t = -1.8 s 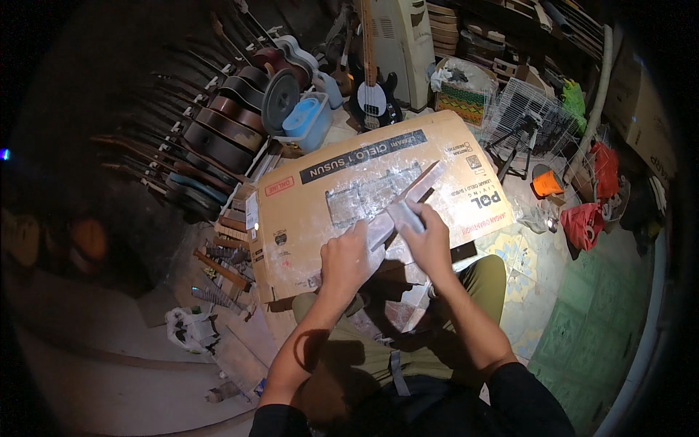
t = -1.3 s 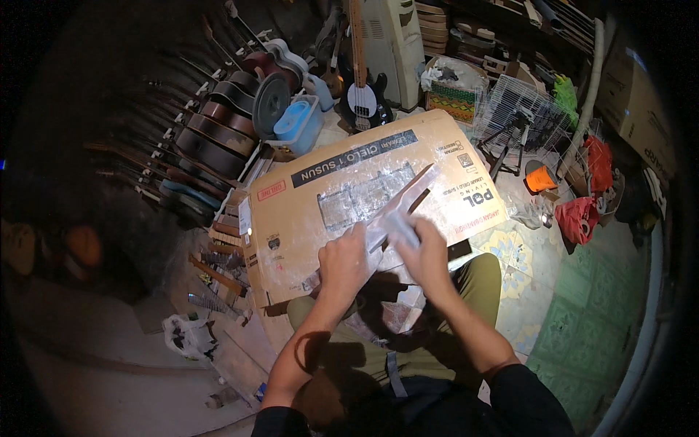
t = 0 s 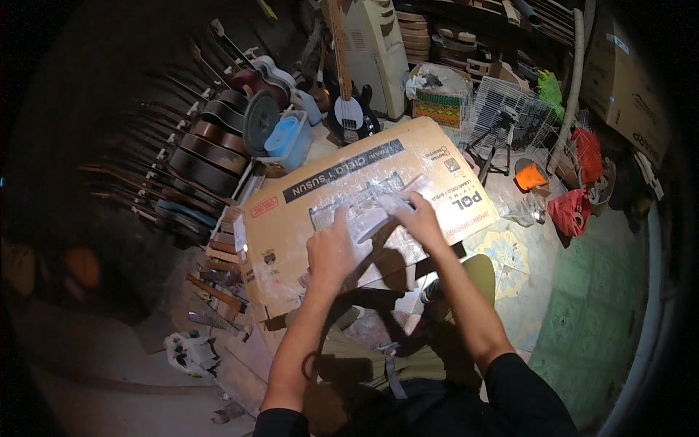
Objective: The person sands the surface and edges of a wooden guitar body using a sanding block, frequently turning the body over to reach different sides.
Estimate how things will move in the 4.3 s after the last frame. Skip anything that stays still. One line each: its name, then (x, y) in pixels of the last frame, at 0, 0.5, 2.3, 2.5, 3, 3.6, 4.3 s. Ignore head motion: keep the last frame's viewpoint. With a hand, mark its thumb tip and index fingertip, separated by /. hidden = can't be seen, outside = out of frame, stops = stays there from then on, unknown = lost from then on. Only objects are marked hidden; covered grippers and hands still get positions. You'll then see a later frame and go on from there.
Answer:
wooden guitar body: (366, 227) (344, 217) (371, 219) stops
grey sanding block: (395, 204) (405, 281) (413, 286) (410, 285) stops
left hand: (358, 242)/(335, 213) (323, 202)/(299, 191) (350, 193)/(341, 197) (331, 195)/(333, 192) (332, 199)/(334, 189) (320, 191)/(327, 184) (332, 193)/(331, 179)
right hand: (390, 217)/(394, 204) (401, 284)/(405, 276) (408, 288)/(412, 280) (405, 288)/(408, 280) stops

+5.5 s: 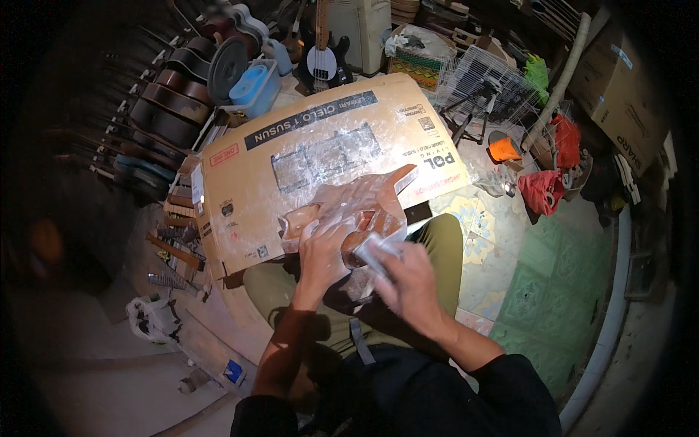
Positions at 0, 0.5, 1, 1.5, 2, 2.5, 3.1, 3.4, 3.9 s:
wooden guitar body: (352, 212) (346, 214) (346, 216) (355, 211) (346, 207) (334, 222) (324, 228) (329, 219) (327, 225)
grey sanding block: (376, 253) (381, 245) (403, 230) (417, 219) (418, 218) (372, 221) (353, 229) (385, 192) (389, 197)
left hand: (362, 251)/(353, 228) (358, 254)/(359, 233) (364, 256)/(359, 231) (357, 247)/(353, 225) (323, 235)/(316, 209) (309, 255)/(311, 219) (300, 274)/(285, 252) (312, 262)/(301, 239) (290, 268)/(292, 255)
right hand: (379, 274)/(376, 244) (386, 262)/(385, 234) (399, 255)/(399, 223) (406, 236)/(419, 212) (413, 222)/(416, 207) (367, 230)/(373, 206) (347, 243)/(347, 219) (382, 202)/(387, 184) (388, 203)/(392, 189)

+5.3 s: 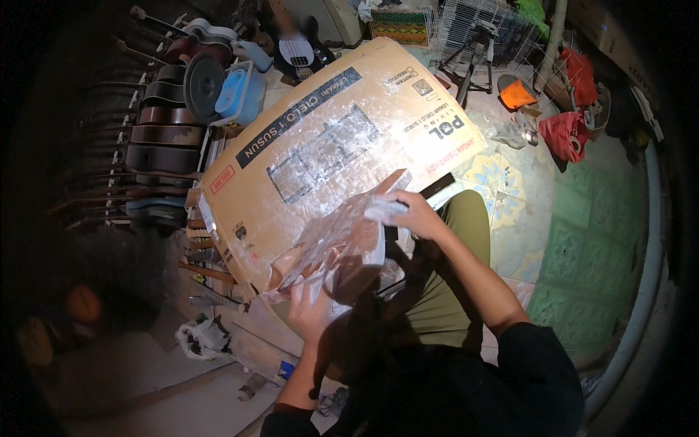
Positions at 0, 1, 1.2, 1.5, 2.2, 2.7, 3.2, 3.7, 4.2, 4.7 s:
wooden guitar body: (336, 240) (331, 252) (327, 252) (324, 253) (325, 247) (324, 242) (322, 239) (320, 236) (320, 237) (321, 230)
grey sanding block: (386, 210) (391, 252) (376, 279) (379, 262) (381, 234) (373, 234) (368, 247) (355, 252) (358, 234) (378, 181)
left hand: (330, 288)/(330, 278) (348, 302)/(343, 280) (348, 294)/(342, 278) (346, 294)/(342, 284) (319, 264)/(312, 250) (313, 254)/(310, 243) (323, 252)/(311, 246) (324, 246)/(308, 238) (309, 246)/(306, 238) (321, 235)/(305, 228)
right hand: (385, 221)/(378, 201) (394, 268)/(389, 239) (383, 297)/(376, 270) (383, 281)/(377, 254) (376, 254)/(380, 231) (371, 252)/(375, 232) (370, 262)/(372, 241) (361, 270)/(357, 249) (357, 262)/(355, 243) (376, 195)/(381, 175)

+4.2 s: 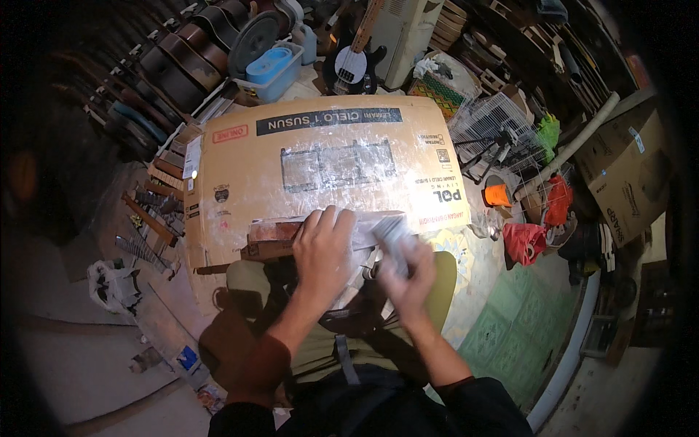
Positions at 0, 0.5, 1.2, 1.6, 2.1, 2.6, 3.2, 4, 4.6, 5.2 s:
wooden guitar body: (358, 231) (358, 225) (356, 215) (337, 206) (338, 208) (339, 205) (342, 200) (345, 192) (349, 186) (351, 198)
grey sanding block: (392, 243) (406, 210) (367, 270) (355, 267) (348, 269) (347, 269) (359, 270) (359, 273) (363, 269) (393, 189)
left hand: (340, 234)/(345, 225) (353, 230)/(345, 216) (342, 191)/(317, 173) (282, 168)/(289, 160) (275, 169)/(282, 160) (284, 168)/(289, 156) (325, 176)/(290, 146) (329, 154)/(299, 139) (371, 168)/(312, 136) (361, 208)/(324, 177)
right hand: (375, 267)/(389, 249) (401, 220)/(409, 206) (366, 272)/(372, 266) (355, 265)/(354, 263) (349, 267)/(347, 266) (347, 267)/(347, 266) (360, 269)/(358, 267) (359, 270)/(359, 269) (365, 269)/(367, 267) (387, 199)/(406, 180)

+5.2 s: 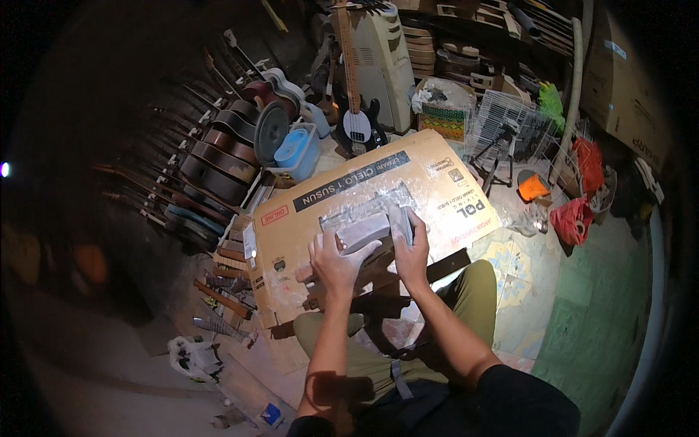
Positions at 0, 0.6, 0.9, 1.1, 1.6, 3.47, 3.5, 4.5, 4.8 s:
wooden guitar body: (365, 240) (361, 239) (356, 241) (362, 246) (364, 256) (349, 229) (350, 229) (377, 254) (389, 267)
grey sanding block: (400, 223) (388, 231) (357, 246) (382, 236) (374, 253) (398, 303) stops
left hand: (376, 246)/(339, 231) (362, 243)/(338, 234) (356, 242)/(335, 235) (365, 245)/(342, 240) (368, 259)/(347, 253) (320, 205)/(303, 194) (321, 207)/(303, 195) (350, 261)/(339, 240) (378, 304)/(372, 283)
right hand: (396, 233)/(408, 211) (382, 237)/(398, 223) (360, 255)/(365, 234) (378, 247)/(380, 225) (375, 273)/(371, 247) (397, 305)/(398, 300) stops

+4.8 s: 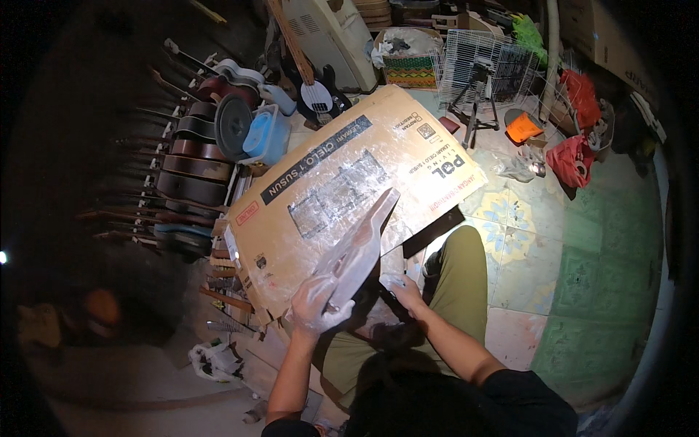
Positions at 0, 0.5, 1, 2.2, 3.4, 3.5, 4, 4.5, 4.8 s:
wooden guitar body: (352, 258) (356, 268) (348, 274) (326, 268) (340, 257) (340, 255) (341, 254) (337, 254) (334, 258)
grey sanding block: (392, 282) (394, 276) (398, 264) (364, 257) (350, 260) (345, 272) (350, 260) (353, 255) (360, 242)
left hand: (347, 299)/(332, 281) (378, 331)/(370, 313) (368, 310)/(357, 286) (355, 281)/(334, 262) (344, 270)/(321, 255) (343, 272)/(320, 257) (341, 272)/(318, 256) (337, 269)/(320, 253) (343, 271)/(323, 257)
right hand: (389, 285)/(390, 278) (398, 284)/(402, 278) (400, 278)/(397, 247) (361, 275)/(360, 244) (352, 278)/(349, 250) (349, 289)/(342, 263) (357, 275)/(351, 251) (350, 271)/(348, 246) (357, 263)/(361, 232)

